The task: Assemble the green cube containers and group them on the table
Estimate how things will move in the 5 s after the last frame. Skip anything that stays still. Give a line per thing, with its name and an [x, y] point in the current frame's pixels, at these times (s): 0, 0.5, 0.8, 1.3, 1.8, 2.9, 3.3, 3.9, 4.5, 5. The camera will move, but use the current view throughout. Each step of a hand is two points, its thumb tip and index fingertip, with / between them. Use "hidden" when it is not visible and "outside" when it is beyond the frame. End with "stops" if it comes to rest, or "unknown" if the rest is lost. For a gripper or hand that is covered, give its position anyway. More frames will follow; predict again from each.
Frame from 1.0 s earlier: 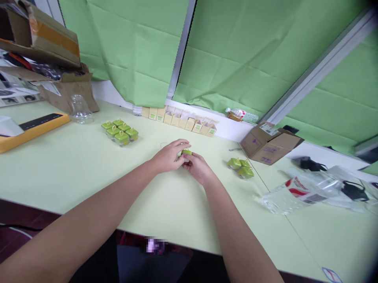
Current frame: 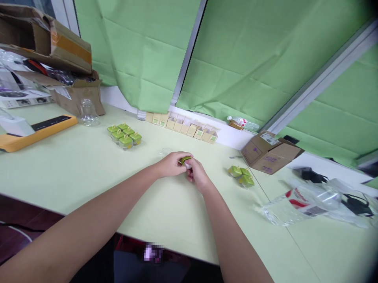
small white round insert: [187, 164] [196, 157] [192, 164] hidden hidden [189, 165] [189, 165] [189, 165] hidden hidden
left hand: [186, 167]/[196, 161] [184, 163]/[186, 151] [186, 161]/[186, 150] [188, 165]/[193, 157] [188, 161]/[194, 153] [184, 167]/[184, 152] [176, 142]/[162, 148] [181, 169]/[179, 165] [183, 163]/[191, 159] [183, 161]/[193, 158]
right hand: [187, 161]/[186, 162] [198, 154]/[196, 158] [188, 163]/[190, 164] [191, 158]/[189, 158] [193, 156]/[192, 157] [198, 155]/[199, 155] [197, 156]/[198, 156] [195, 156]/[195, 156] [189, 160]/[185, 161] [189, 158]/[184, 161]

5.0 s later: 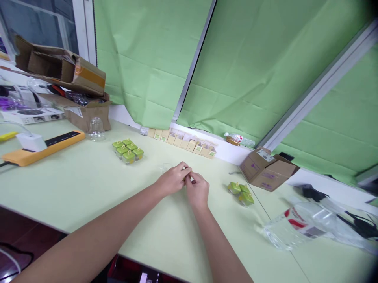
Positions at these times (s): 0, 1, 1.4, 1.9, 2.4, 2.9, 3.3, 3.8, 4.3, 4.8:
green cube container lid: [186, 176] [188, 177] [188, 176] [180, 167] [183, 169] [181, 172] [181, 172] [179, 174] [180, 172] [187, 170]
small white round insert: hidden hidden hidden [189, 177] [189, 169] [187, 171] [186, 171] [185, 173] [185, 172] [183, 171]
left hand: [182, 177]/[192, 174] [186, 180]/[196, 174] [186, 180]/[196, 172] [180, 172]/[186, 163] [178, 172]/[189, 164] [180, 174]/[189, 165] [179, 175]/[189, 166] [179, 178]/[187, 175] [180, 176]/[189, 169] [185, 175]/[191, 166]
right hand: [188, 174]/[183, 177] [188, 172]/[187, 172] [188, 172]/[188, 173] [188, 176]/[189, 175] [187, 173]/[191, 167] [185, 174]/[189, 167] [187, 178]/[188, 169] [185, 180]/[185, 171] [184, 177]/[189, 168] [191, 170]/[191, 169]

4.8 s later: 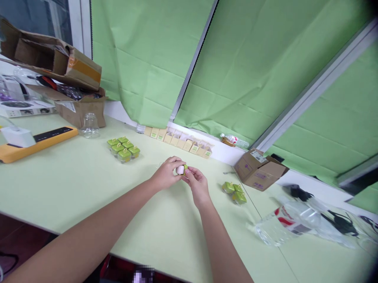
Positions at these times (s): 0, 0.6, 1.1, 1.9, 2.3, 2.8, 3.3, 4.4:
green cube container lid: [184, 169] [187, 171] [181, 172] [178, 181] [206, 182] [224, 189] stops
clear plastic cube cup: hidden [165, 165] [174, 177] [177, 185] [205, 187] [223, 194] stops
green cube container lid: [134, 150] [134, 150] [134, 150] [134, 150] [134, 150] [156, 162] [180, 175] [189, 172]
clear plastic cube cup: [135, 156] [135, 156] [135, 156] [135, 156] [135, 156] [156, 167] [178, 179] hidden
left hand: [182, 174]/[187, 165] [170, 162]/[167, 153] [179, 190]/[182, 176] [182, 193]/[187, 176] [168, 160]/[171, 152] [150, 154]/[155, 153] [181, 181]/[189, 173] [175, 174]/[183, 164]
right hand: [188, 169]/[188, 169] [193, 169]/[191, 172] [188, 170]/[186, 171] [182, 176]/[179, 177] [211, 180]/[208, 178] [202, 175]/[201, 170] [182, 178]/[180, 177] [187, 173]/[188, 169]

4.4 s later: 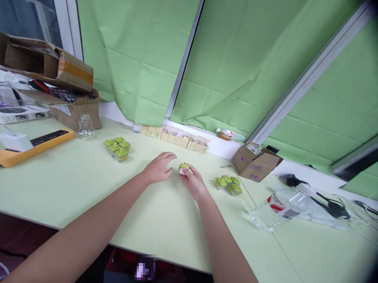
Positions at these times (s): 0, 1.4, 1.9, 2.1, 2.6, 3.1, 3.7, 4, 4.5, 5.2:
green cube container lid: [184, 167] [174, 172] [174, 173] [176, 174] [175, 172] stops
left hand: [171, 169]/[179, 159] [177, 179]/[184, 171] [177, 180]/[184, 172] [177, 180]/[184, 172] [178, 178]/[184, 171] [176, 176]/[185, 168] [177, 176]/[186, 170] [178, 178]/[186, 169] [180, 176]/[181, 167] [180, 178]/[182, 168]

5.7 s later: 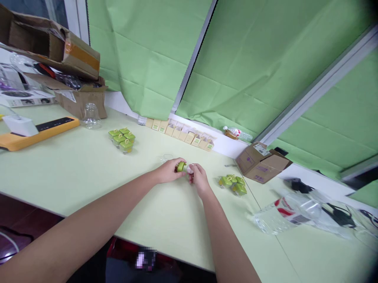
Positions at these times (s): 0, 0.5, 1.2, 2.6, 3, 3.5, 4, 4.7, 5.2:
left hand: [186, 174]/[187, 165] [186, 174]/[187, 165] [185, 175]/[187, 166] [186, 172]/[186, 163] [187, 173]/[188, 163] [188, 173]/[196, 163] [192, 173]/[195, 163] [188, 172]/[187, 162] [188, 173]/[188, 163]
right hand: [190, 165]/[190, 168] [190, 165]/[190, 168] [190, 165]/[189, 168] [191, 167]/[193, 168] [192, 165]/[190, 165] [188, 167]/[186, 167] [190, 165]/[189, 167] [199, 164]/[200, 163] [198, 163]/[199, 162]

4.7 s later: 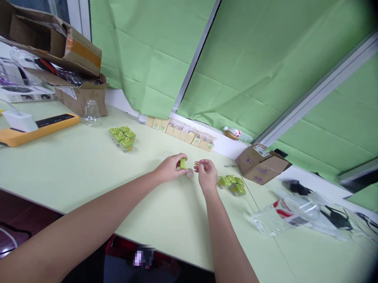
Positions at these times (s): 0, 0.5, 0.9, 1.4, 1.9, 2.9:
left hand: [188, 172]/[187, 162] [188, 173]/[188, 163] [185, 172]/[187, 162] [180, 168]/[182, 160] [181, 174]/[183, 164] [181, 170]/[183, 167]
right hand: [199, 163]/[200, 163] [198, 162]/[199, 161] [197, 164]/[196, 164] [182, 173]/[180, 174] [189, 172]/[186, 173] [181, 176]/[183, 177]

